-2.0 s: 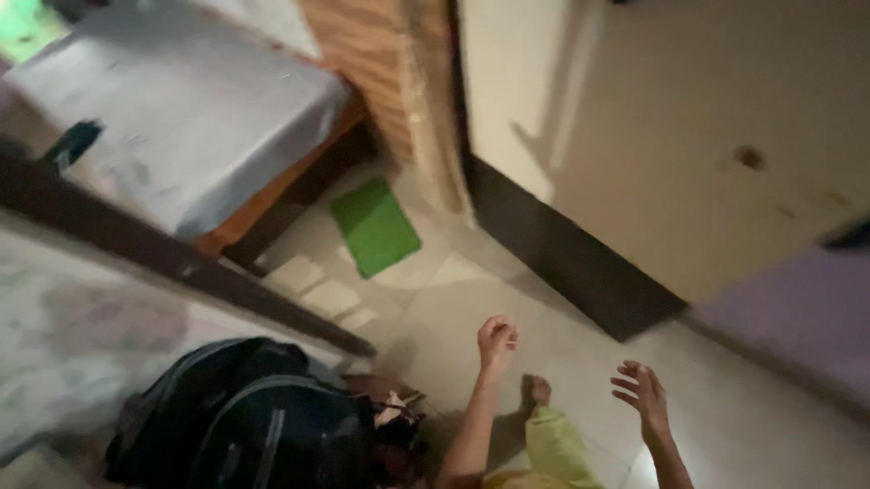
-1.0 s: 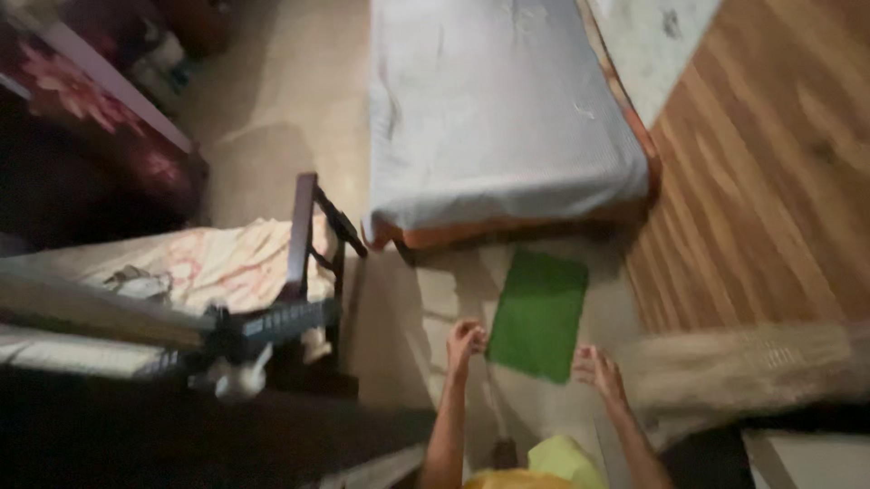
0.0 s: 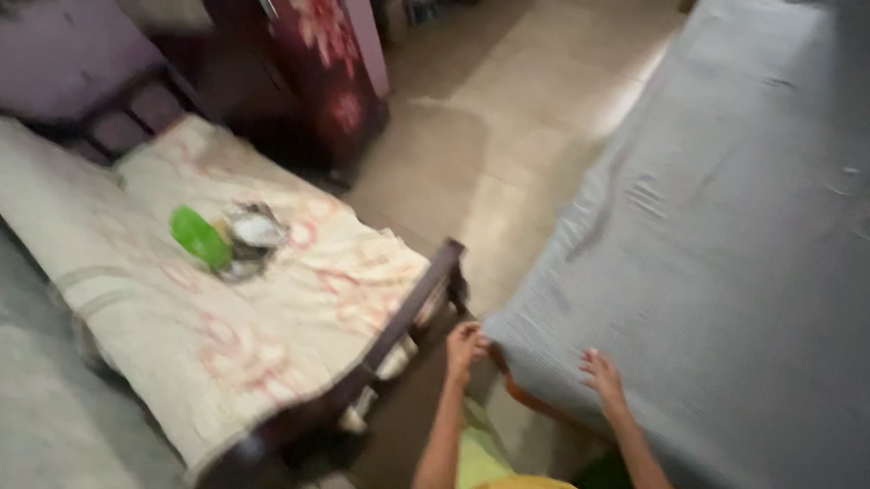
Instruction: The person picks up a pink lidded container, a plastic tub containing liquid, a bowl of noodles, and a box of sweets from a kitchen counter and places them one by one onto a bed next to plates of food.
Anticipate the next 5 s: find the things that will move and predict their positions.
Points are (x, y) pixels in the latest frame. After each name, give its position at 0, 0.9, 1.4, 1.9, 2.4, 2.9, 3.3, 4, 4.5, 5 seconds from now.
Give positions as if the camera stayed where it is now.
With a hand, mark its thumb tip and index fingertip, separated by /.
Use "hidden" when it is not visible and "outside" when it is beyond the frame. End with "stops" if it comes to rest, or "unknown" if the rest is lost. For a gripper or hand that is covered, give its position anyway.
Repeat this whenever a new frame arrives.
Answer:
left hand: (479, 331)/(481, 324) (423, 205)/(423, 202) (482, 132)/(480, 131) (487, 85)/(487, 86) (440, 23)/(438, 26) outside outside outside outside outside
right hand: (592, 344)/(582, 345) (496, 194)/(491, 201) (540, 131)/(533, 142) (537, 75)/(532, 91) (505, 1)/(501, 16) outside outside outside outside outside

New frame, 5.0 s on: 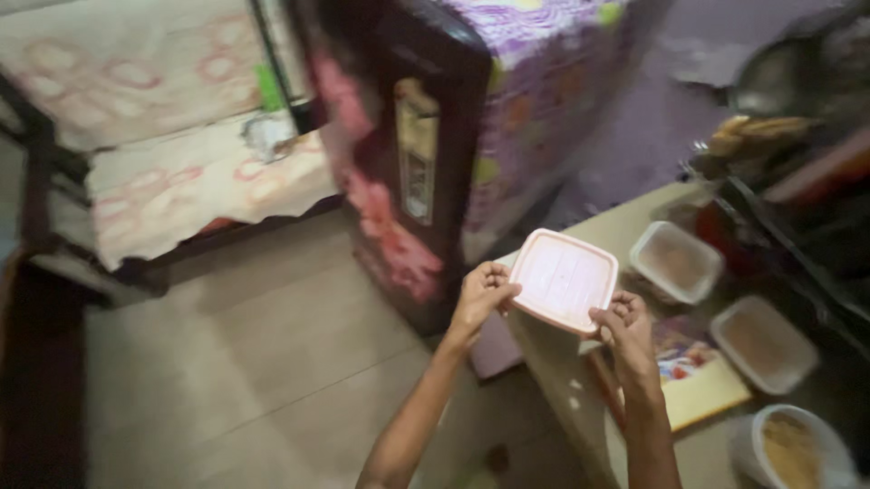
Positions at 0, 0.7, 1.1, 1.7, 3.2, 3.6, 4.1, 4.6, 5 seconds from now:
pink lidded container: (563, 281) (130, 431) outside outside outside outside outside outside outside
left hand: (517, 288)/(508, 280) (116, 450)/(121, 466) outside outside outside outside outside outside outside
right hand: (596, 310)/(610, 294) (185, 398)/(201, 395) (22, 391)/(45, 383) outside outside outside outside outside outside

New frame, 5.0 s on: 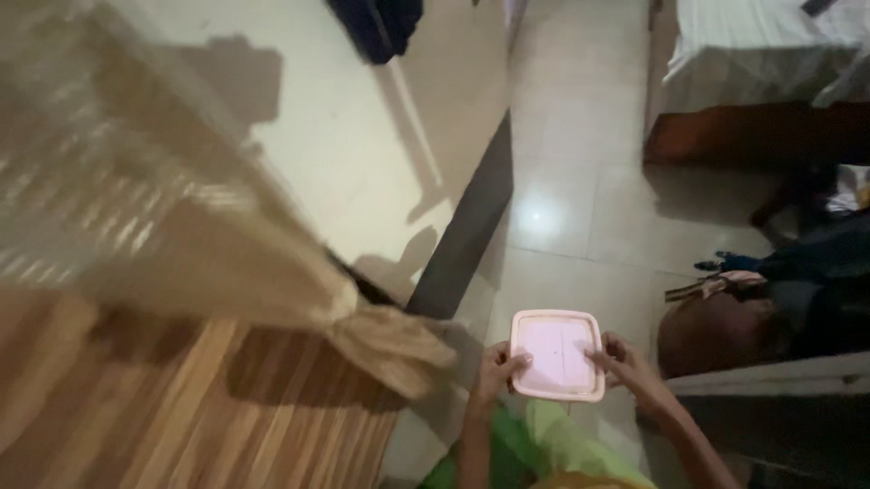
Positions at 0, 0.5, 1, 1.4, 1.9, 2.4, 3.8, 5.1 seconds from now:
pink lidded container: (557, 355) (572, 195) (677, 94) (772, 36) outside outside outside hidden
left hand: (525, 361)/(522, 365) (548, 197)/(543, 204) (666, 64)/(659, 72) (754, 17)/(747, 19) outside outside outside (650, 177)/(644, 183)
right hand: (591, 352)/(593, 357) (601, 194)/(600, 204) (699, 118)/(700, 125) (792, 63)/(789, 69) outside outside outside (635, 70)/(632, 87)

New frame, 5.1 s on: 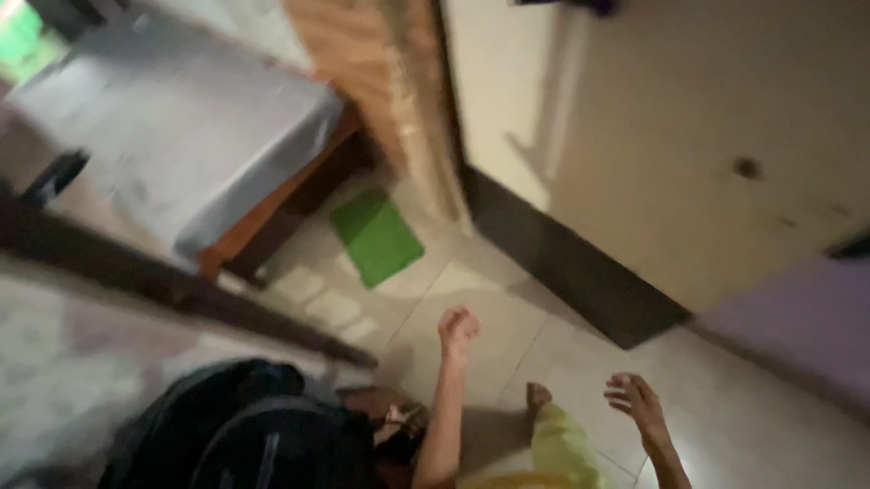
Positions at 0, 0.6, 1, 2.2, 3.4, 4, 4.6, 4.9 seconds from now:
left hand: (464, 306)/(466, 306) (347, 275)/(347, 274) (265, 221)/(267, 220) (28, 275)/(26, 277) outside outside outside outside
right hand: (622, 373)/(609, 374) (450, 209)/(449, 219) (341, 172)/(340, 178) (77, 202)/(88, 212) outside outside outside outside

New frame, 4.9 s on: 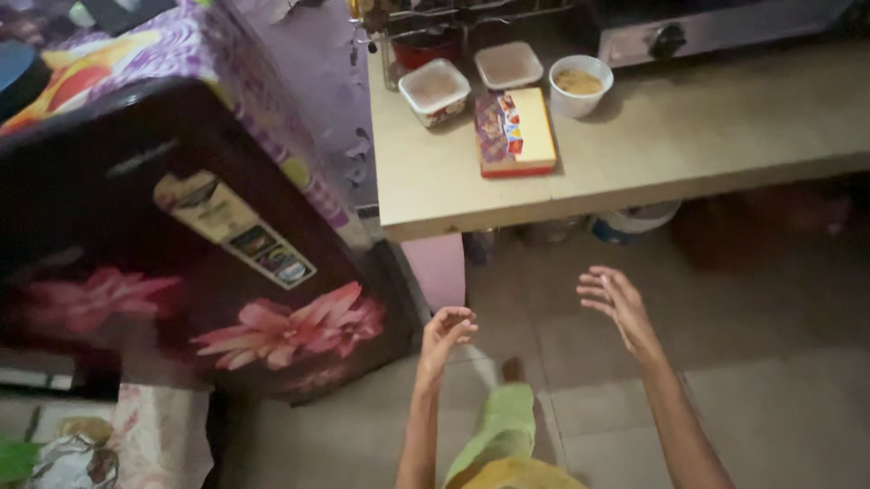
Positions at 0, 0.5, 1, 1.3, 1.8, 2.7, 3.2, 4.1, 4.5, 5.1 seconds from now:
clear white-rimmed tub of biscuits: (435, 91) (435, 91) (435, 91) (424, 111) (397, 199) outside outside outside outside outside
left hand: (464, 321)/(465, 313) (480, 205)/(477, 200) (404, 135)/(394, 134) (404, 135)/(394, 137) (393, 234)/(380, 237) outside outside outside outside outside
right hand: (606, 278)/(593, 272) (571, 135)/(566, 129) (467, 93)/(463, 76) (448, 110)/(439, 88) (426, 184)/(403, 161) outside outside outside outside outside

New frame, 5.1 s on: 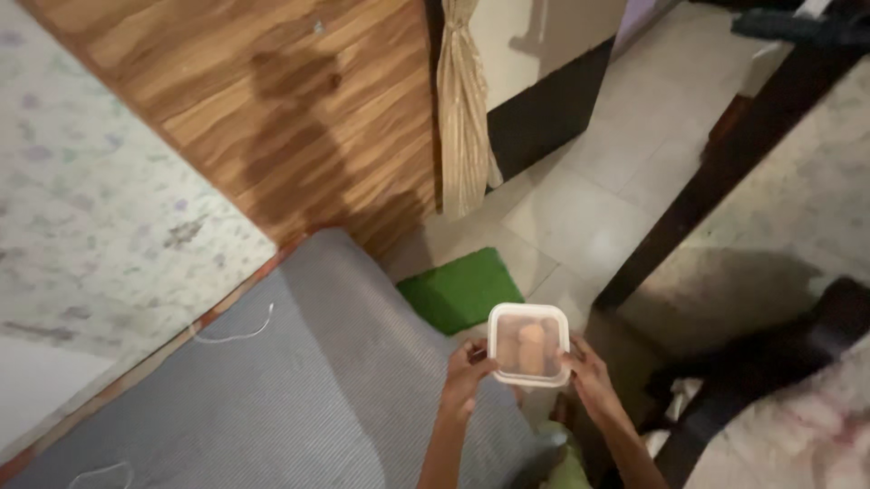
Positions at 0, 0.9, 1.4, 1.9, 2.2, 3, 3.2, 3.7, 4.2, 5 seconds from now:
clear white-rimmed tub of biscuits: (529, 345) (575, 206) (564, 121) (605, 57) (646, 22) outside outside outside outside outside
left hand: (497, 363)/(491, 348) (552, 221)/(540, 214) (539, 124)/(532, 117) (585, 48)/(583, 49) (626, 17)/(622, 22) outside outside outside outside outside
right hand: (563, 353)/(562, 337) (606, 206)/(600, 198) (586, 126)/(591, 125) (630, 59)/(634, 66) (670, 17)/(671, 25) (829, 10)/(834, 18) outside outside outside outside

